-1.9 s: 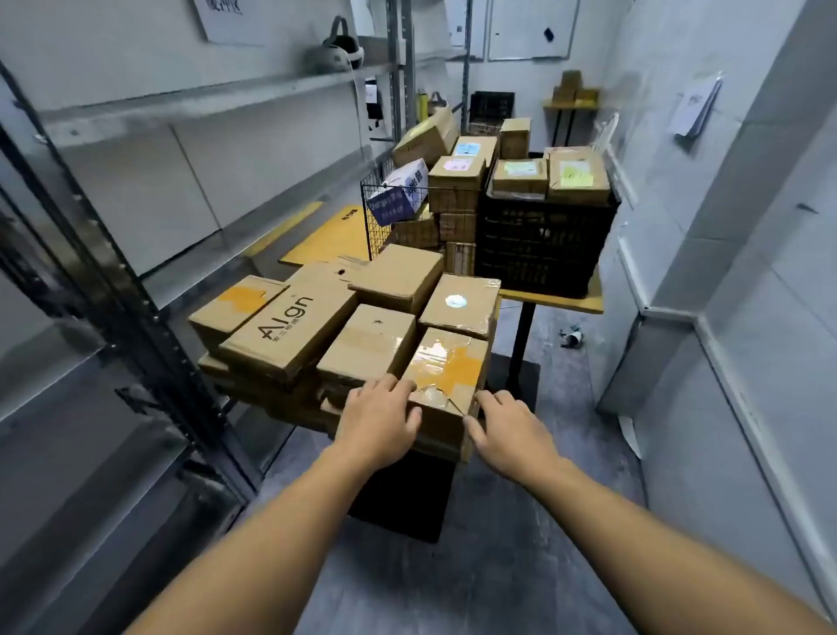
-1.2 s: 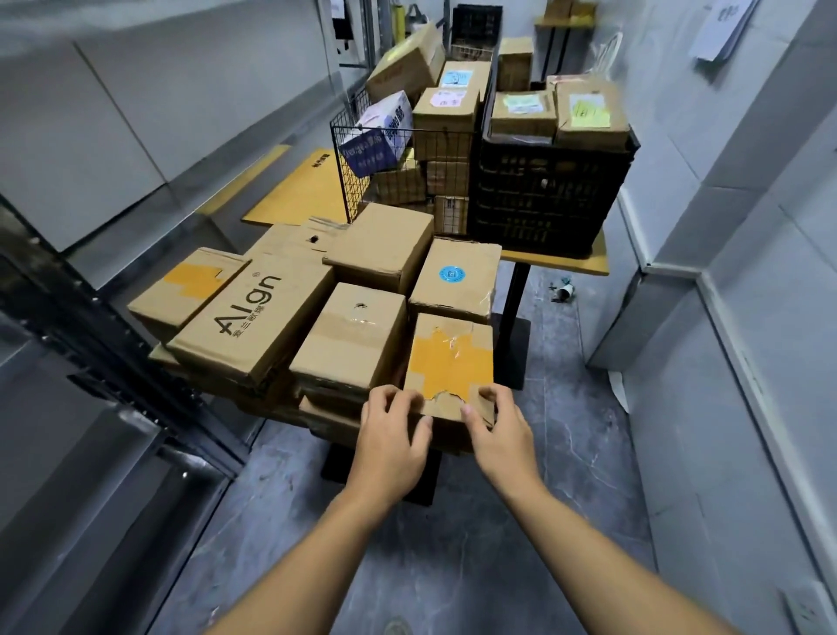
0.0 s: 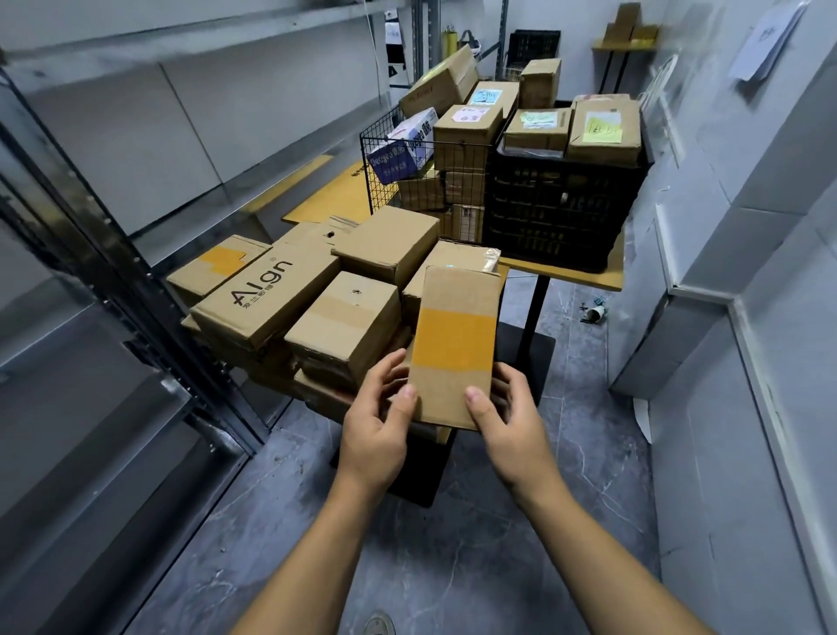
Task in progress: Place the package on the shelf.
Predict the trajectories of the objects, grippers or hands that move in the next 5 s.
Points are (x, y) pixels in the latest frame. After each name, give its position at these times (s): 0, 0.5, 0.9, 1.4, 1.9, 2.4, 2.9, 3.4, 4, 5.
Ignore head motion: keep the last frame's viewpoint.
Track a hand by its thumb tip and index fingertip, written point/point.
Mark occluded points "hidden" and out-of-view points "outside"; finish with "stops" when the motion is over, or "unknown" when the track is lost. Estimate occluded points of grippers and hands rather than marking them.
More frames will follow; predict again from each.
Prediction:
cardboard box with wide orange tape: (454, 347) (429, 356) (353, 397) (64, 513) outside outside outside outside outside outside
left hand: (414, 388)/(405, 352) (393, 406)/(374, 372) (335, 442)/(309, 405) (110, 561)/(53, 530) outside outside outside outside outside outside
right hand: (465, 392)/(481, 364) (468, 402)/(479, 362) (415, 428)/(415, 383) (178, 518)/(202, 434) outside outside outside outside outside outside

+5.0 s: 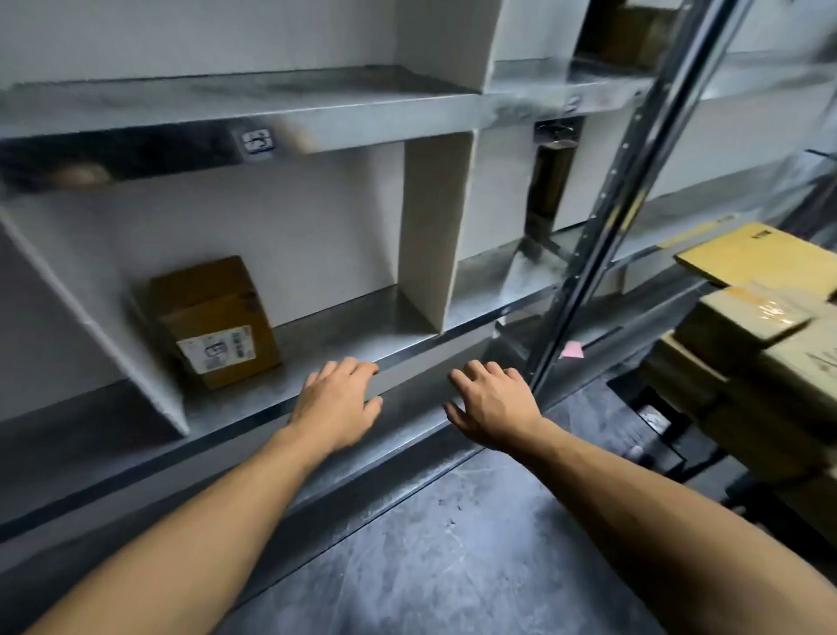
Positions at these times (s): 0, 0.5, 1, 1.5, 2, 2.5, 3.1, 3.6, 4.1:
left hand: (382, 389)/(377, 361) (727, 462)/(720, 420) outside outside outside outside outside outside outside
right hand: (446, 405)/(460, 386) (818, 527)/(832, 504) outside outside outside outside outside outside outside

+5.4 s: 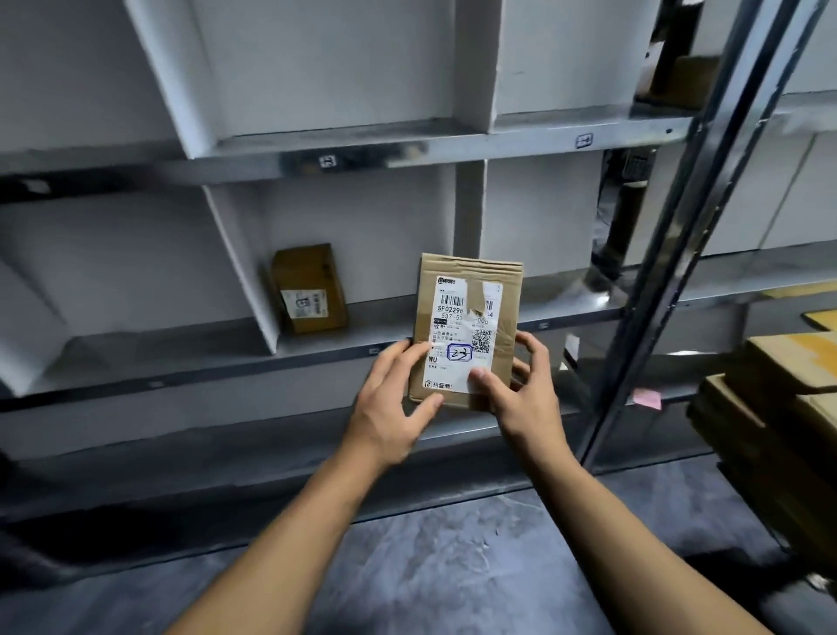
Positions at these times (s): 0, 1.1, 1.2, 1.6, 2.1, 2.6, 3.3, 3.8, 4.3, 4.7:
brown cardboard box with clear tape: (466, 331) (401, 263) (398, 264) (403, 270) (397, 265) (397, 276) stops
Algn printed cardboard box: (808, 426) (808, 426) (808, 426) (808, 426) (808, 426) (808, 426) (808, 426) (808, 426) (808, 426) outside
left hand: (439, 396)/(427, 343) (365, 309)/(356, 291) (367, 304)/(359, 288) (371, 309)/(362, 297) (360, 316)/(352, 305) (351, 325)/(346, 311) (416, 361)/(412, 334) (724, 423)/(721, 389) outside outside
right hand: (474, 371)/(508, 333) (412, 284)/(429, 263) (411, 284)/(426, 265) (412, 297)/(426, 272) (405, 293)/(418, 268) (410, 297)/(428, 292) (468, 371)/(481, 357) (819, 472)/outside outside outside

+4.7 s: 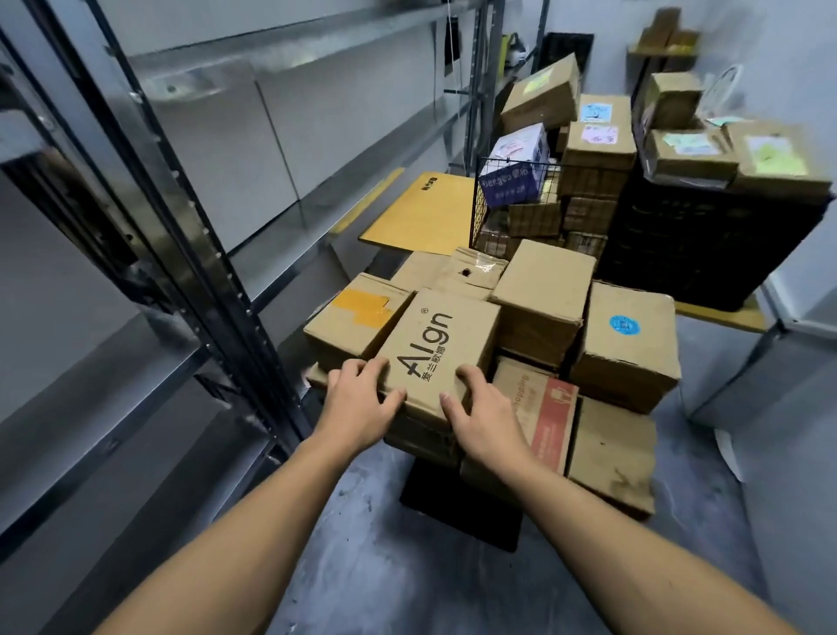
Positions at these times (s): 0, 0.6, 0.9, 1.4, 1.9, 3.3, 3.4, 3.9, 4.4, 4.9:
Algn printed cardboard box: (434, 354) (459, 365) (471, 357) (446, 351) (454, 332) (317, 427) (307, 438) (209, 427) (99, 394) (35, 335)
left hand: (399, 383)/(382, 353) (426, 418)/(418, 389) (429, 419)/(420, 392) (439, 434)/(402, 391) (468, 428)/(446, 381) (325, 568)/(265, 512) (311, 577)/(251, 524) (147, 583)/(103, 528) outside outside
right hand: (444, 392)/(457, 367) (495, 411)/(507, 381) (533, 414)/(539, 379) (532, 418)/(521, 385) (515, 411)/(541, 352) (378, 519)/(380, 429) (357, 533)/(367, 435) (217, 499)/(237, 432) (86, 480)/(119, 397) (39, 408)/(82, 318)

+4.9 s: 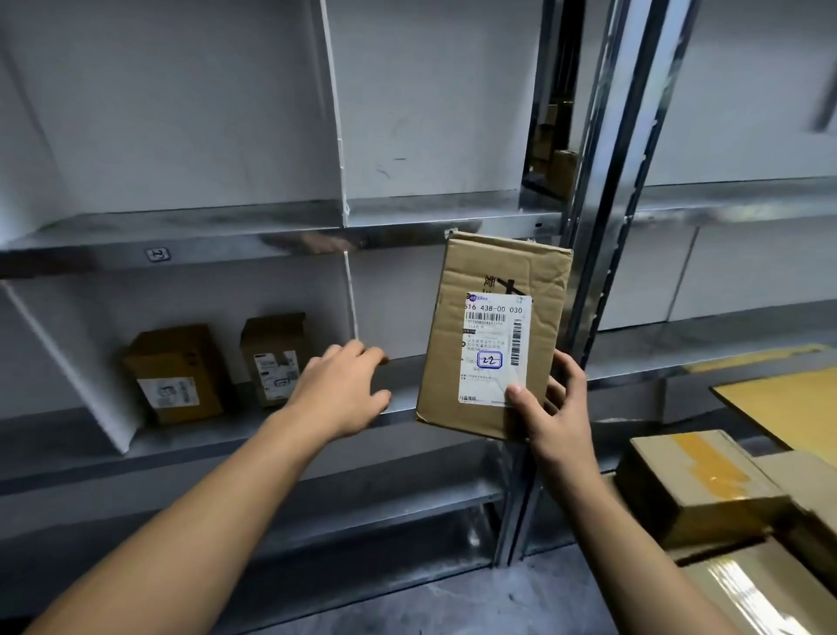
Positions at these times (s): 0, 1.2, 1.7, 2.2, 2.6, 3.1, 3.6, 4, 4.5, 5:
Algn printed cardboard box: (494, 335) outside outside outside outside outside outside outside outside hidden
left hand: (393, 383)/(387, 347) outside outside outside outside outside outside outside outside (90, 495)/(129, 462)
right hand: (506, 384)/(546, 348) outside/(45, 449) outside outside outside outside outside outside outside (132, 551)/(174, 540)

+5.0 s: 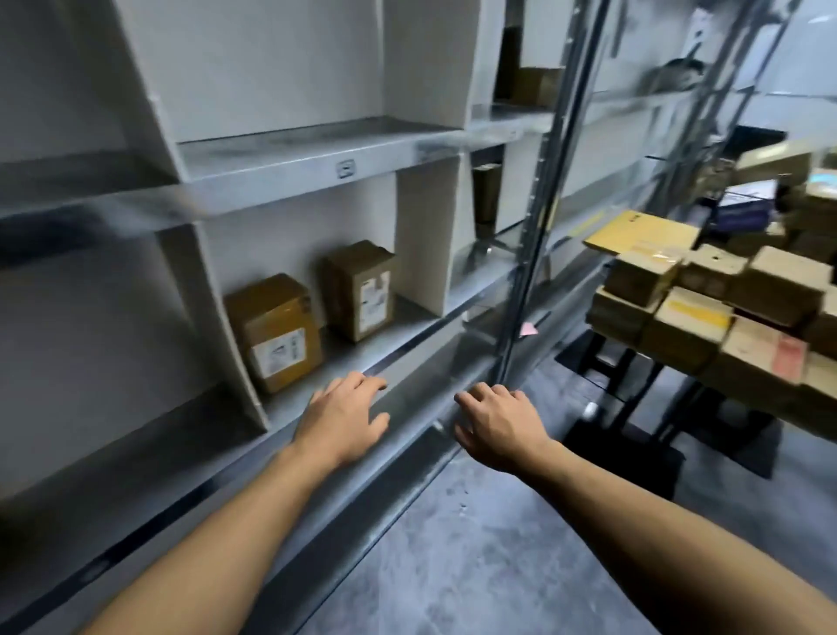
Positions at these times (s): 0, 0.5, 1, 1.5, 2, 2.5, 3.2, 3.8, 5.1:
small cardboard box with orange tape patch: (641, 275) (641, 275) (641, 275) (641, 275) (643, 268) (662, 241) (661, 216) (657, 217) (612, 256)
left hand: (389, 408)/(386, 378) (592, 365)/(592, 339) (640, 296)/(643, 281) (628, 264)/(629, 254) (639, 263)/(630, 258) (647, 226)/(648, 219) (665, 222)/(647, 202) (648, 220)/(631, 217) (601, 271)/(593, 251)
right hand: (453, 424)/(464, 409) (647, 403)/(658, 390) (676, 319)/(689, 312) (660, 277)/(669, 276) (654, 264)/(662, 259) (684, 238)/(691, 236) (687, 211)/(686, 215) (685, 223)/(692, 216) (627, 262)/(645, 246)

